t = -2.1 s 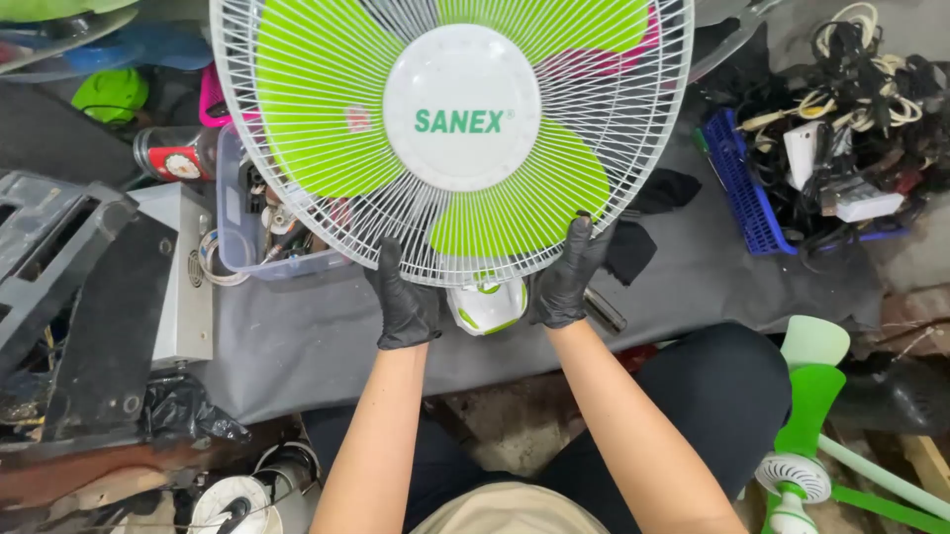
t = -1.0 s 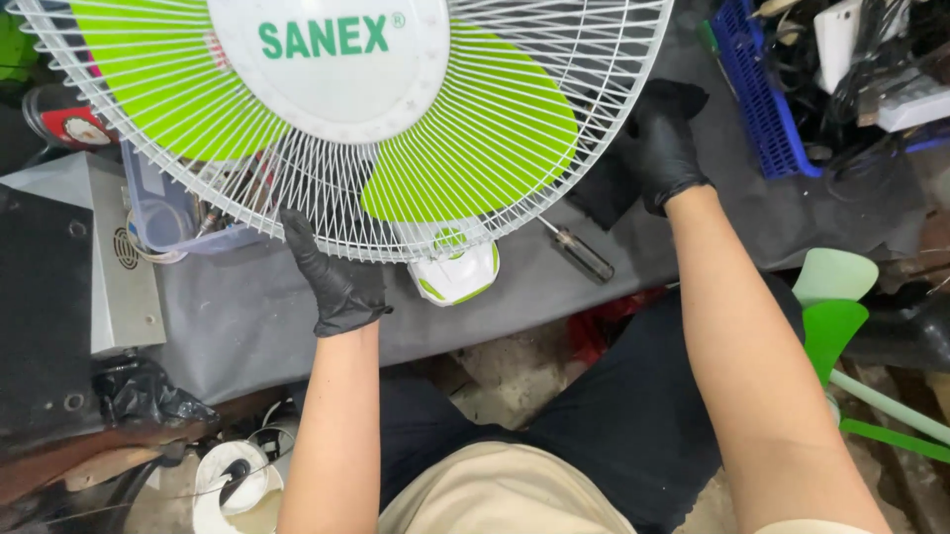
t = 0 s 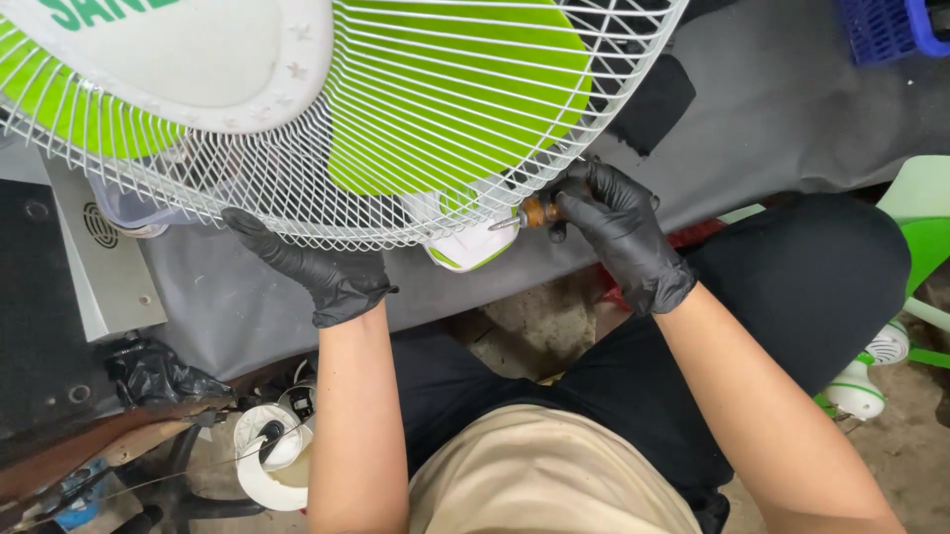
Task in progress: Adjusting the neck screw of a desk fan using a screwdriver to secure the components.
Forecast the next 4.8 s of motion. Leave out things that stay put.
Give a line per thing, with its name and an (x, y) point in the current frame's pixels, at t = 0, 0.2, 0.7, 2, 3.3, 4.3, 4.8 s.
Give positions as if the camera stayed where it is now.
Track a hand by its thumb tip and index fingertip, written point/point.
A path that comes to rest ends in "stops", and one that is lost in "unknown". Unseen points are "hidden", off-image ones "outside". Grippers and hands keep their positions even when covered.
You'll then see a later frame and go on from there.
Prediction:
white and green SANEX desk fan: (200, 30) (198, 35) (172, 51) (217, 32) (231, 30) (225, 26) (232, 21)
stubby screwdriver with amber and black handle: (540, 212) (545, 186) (505, 226) (522, 211) (524, 213) (523, 219) (519, 224)
left hand: (235, 208)/(247, 138) (239, 208)/(252, 140) (240, 213)/(237, 144) (263, 227)/(273, 154) (268, 237)/(263, 165) (267, 250)/(261, 181) (272, 254)/(265, 195)
right hand: (552, 198)/(548, 190) (551, 185)/(556, 169) (498, 240)/(511, 209) (552, 197)/(552, 179) (551, 201)/(551, 199) (553, 204)/(559, 226) (545, 214)/(537, 225)

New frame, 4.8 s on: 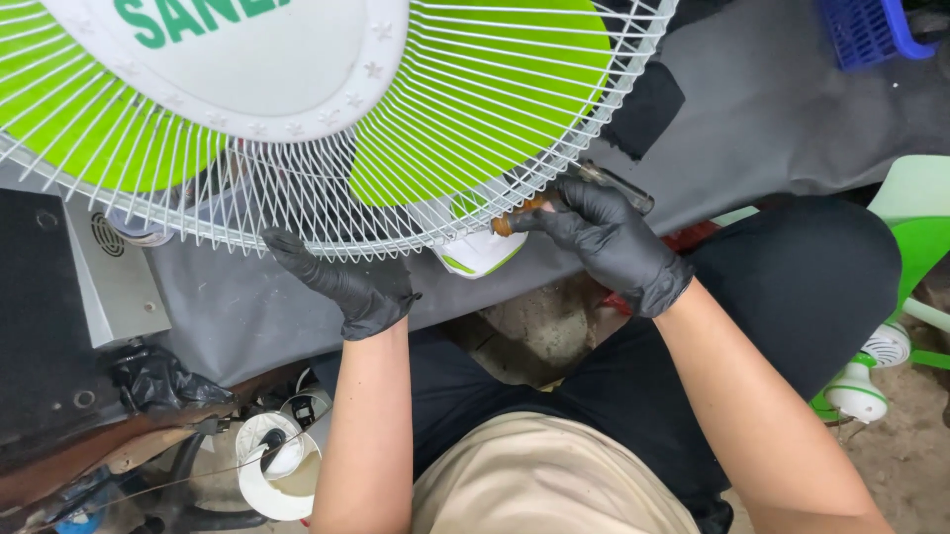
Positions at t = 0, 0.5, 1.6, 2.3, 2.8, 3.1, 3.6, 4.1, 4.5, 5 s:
white and green SANEX desk fan: (237, 30) (254, 29) (273, 30) (262, 27) (275, 22) (273, 23) outside outside outside outside
stubby screwdriver with amber and black handle: (514, 221) (515, 222) (518, 219) (517, 222) (522, 215) (520, 221) (523, 210) (528, 220) (534, 217) (529, 225)
left hand: (275, 252)/(268, 197) (280, 249)/(282, 204) (286, 255)/(292, 214) (272, 251)/(283, 202) (292, 266)/(297, 226) (295, 258)/(300, 216) (312, 249)/(314, 208) (336, 226)/(318, 205) (321, 211)/(284, 189) (342, 217)/(309, 214)
right hand: (538, 211)/(531, 222) (542, 201)/(533, 210) (541, 200)/(538, 201) (531, 214)/(519, 209) (557, 187)/(537, 179) (545, 205)/(540, 197) (547, 195)/(542, 193) (552, 213)/(549, 218) (565, 211)/(560, 221) (549, 207)/(531, 217)

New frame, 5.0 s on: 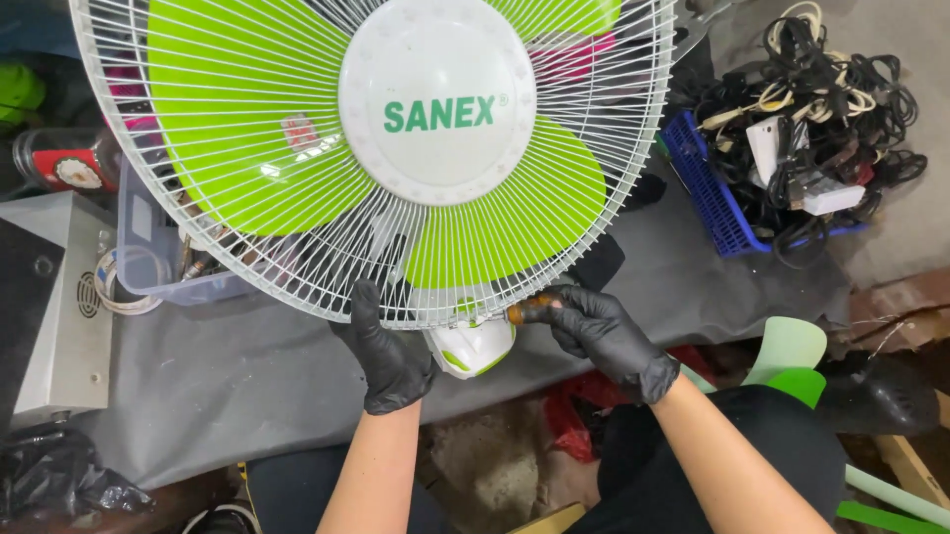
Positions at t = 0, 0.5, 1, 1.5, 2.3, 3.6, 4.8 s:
white and green SANEX desk fan: (438, 102) (426, 103) (425, 101) (417, 107) (420, 110) (455, 115) (428, 102)
right hand: (543, 297)/(527, 307) (545, 313)/(537, 311) (544, 307)/(532, 310) (532, 311)/(525, 312) (529, 328)/(523, 284) (550, 317)/(544, 309) (540, 315)/(526, 325)

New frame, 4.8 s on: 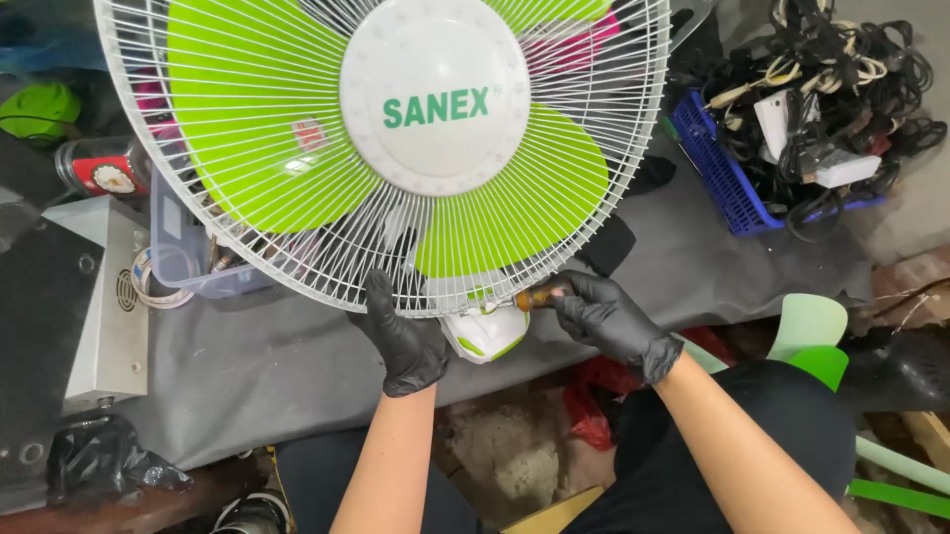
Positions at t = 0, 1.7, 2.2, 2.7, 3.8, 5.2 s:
white and green SANEX desk fan: (435, 98) (435, 91) (458, 82) (466, 73) (478, 67) (467, 105)
stubby screwdriver with amber and black handle: (533, 298) (661, 211) stops
right hand: (549, 297)/(536, 307) (688, 20)/(672, 7) (715, 9)/outside outside outside outside

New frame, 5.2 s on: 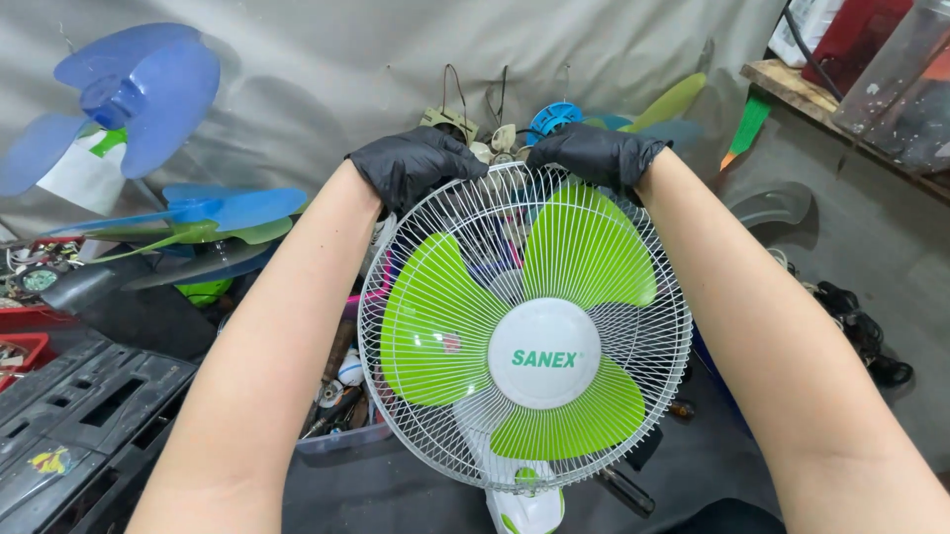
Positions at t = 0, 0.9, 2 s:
white and green SANEX desk fan: (543, 353) (548, 354) (587, 364)
left hand: (488, 174)/(486, 169) (450, 183)/(459, 171) (471, 359)/(419, 281)
right hand: (519, 149)/(521, 154) (514, 159)/(519, 160) (561, 169)/(561, 188)

